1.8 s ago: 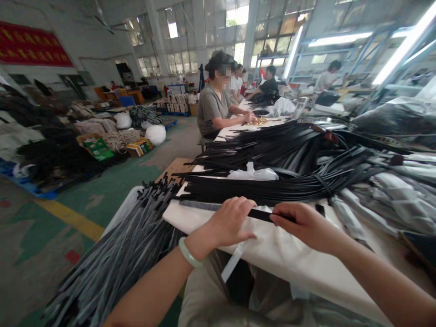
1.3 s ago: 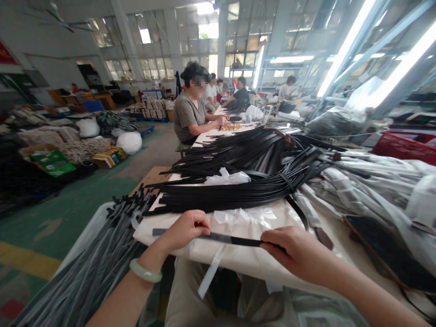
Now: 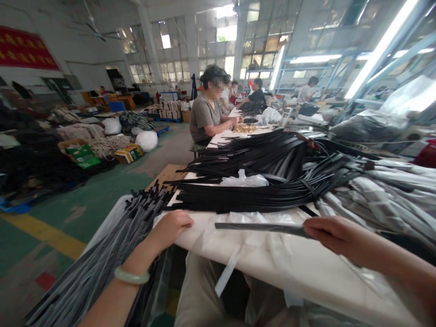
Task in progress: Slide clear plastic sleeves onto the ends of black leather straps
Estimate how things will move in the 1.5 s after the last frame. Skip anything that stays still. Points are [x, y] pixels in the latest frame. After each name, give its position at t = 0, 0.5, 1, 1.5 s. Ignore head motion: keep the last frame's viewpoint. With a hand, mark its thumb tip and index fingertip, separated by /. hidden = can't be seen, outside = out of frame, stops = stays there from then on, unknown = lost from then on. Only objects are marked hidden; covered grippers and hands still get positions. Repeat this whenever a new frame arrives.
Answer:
black leather strap: hidden [310, 226] [260, 230] [268, 242]
clear plastic sleeve: [249, 226] [260, 220] [220, 219] [194, 222]
left hand: [189, 222]/[194, 228] [152, 216]/[161, 210] [206, 215]/[208, 197] [246, 235]/[239, 241]

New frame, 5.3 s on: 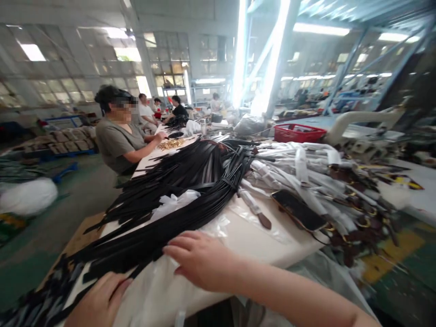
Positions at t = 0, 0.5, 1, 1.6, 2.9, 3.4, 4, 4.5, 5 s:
black leather strap: [194, 223] hidden hidden [210, 282] [316, 284] [268, 231] [238, 198] [244, 224] [247, 223]
clear plastic sleeve: hidden [181, 294] [211, 280] [183, 310] [235, 281] [191, 287] [190, 300] [204, 301] [203, 293]
left hand: [125, 282]/[128, 285] [175, 287]/[178, 266] [209, 274]/[207, 284] [189, 286]/[169, 294] [240, 271]/[230, 281] [210, 264]/[205, 268] [200, 288]/[197, 288] [208, 299]/[201, 312] [210, 291]/[205, 300]

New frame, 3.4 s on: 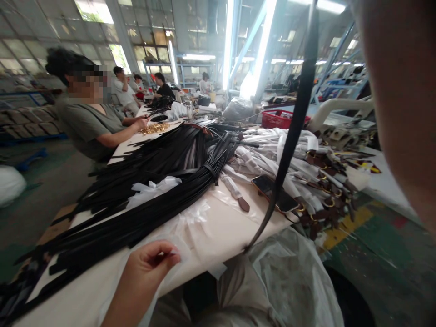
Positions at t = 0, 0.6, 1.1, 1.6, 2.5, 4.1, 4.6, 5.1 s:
black leather strap: [241, 219] [215, 186] [219, 211] [224, 210] [226, 221] [210, 236] [178, 295] outside
clear plastic sleeve: [160, 277] [160, 289] [174, 287] [176, 279] [160, 287] hidden hidden hidden
left hand: [182, 253]/[177, 257] [170, 277]/[168, 277] [179, 286]/[170, 299] [183, 277]/[176, 286] [178, 300]/[161, 250] unknown

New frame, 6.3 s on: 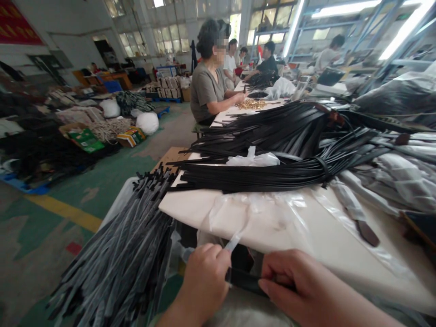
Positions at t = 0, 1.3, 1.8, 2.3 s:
black leather strap: [245, 282] [222, 264] hidden hidden
clear plastic sleeve: [191, 257] [195, 239] hidden hidden
left hand: [221, 253]/[224, 266] [207, 253]/[213, 258] unknown
right hand: [256, 281]/[267, 292] [219, 264]/[229, 276] unknown

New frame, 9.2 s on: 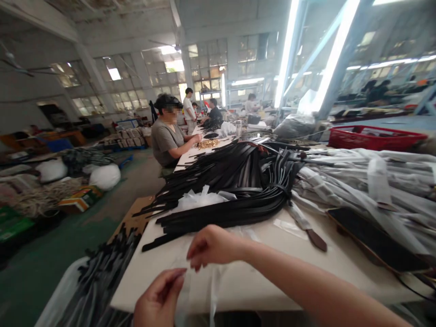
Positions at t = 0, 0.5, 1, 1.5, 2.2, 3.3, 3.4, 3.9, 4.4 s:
black leather strap: hidden [233, 220] [248, 246] [257, 245] [297, 229] [235, 196] [226, 200] [230, 196] [234, 212]
clear plastic sleeve: [185, 277] [166, 314] [191, 262] [208, 254] [226, 273] [168, 238] [169, 236] [154, 235] [166, 237]
left hand: [181, 275]/[181, 277] [176, 287]/[170, 305] [197, 247]/[193, 233] [215, 252]/[208, 231] [227, 255]/[229, 232] [217, 205]/[217, 194] [221, 205]/[222, 194] [225, 203]/[228, 193] [225, 213]/[229, 202]
right hand: [193, 258]/[188, 254] [181, 222]/[183, 217] [258, 248]/[250, 251] [271, 247]/[277, 260] [253, 263]/[256, 265] [237, 203]/[240, 208] [235, 206]/[238, 210] [236, 208]/[238, 212] [242, 213]/[247, 221]

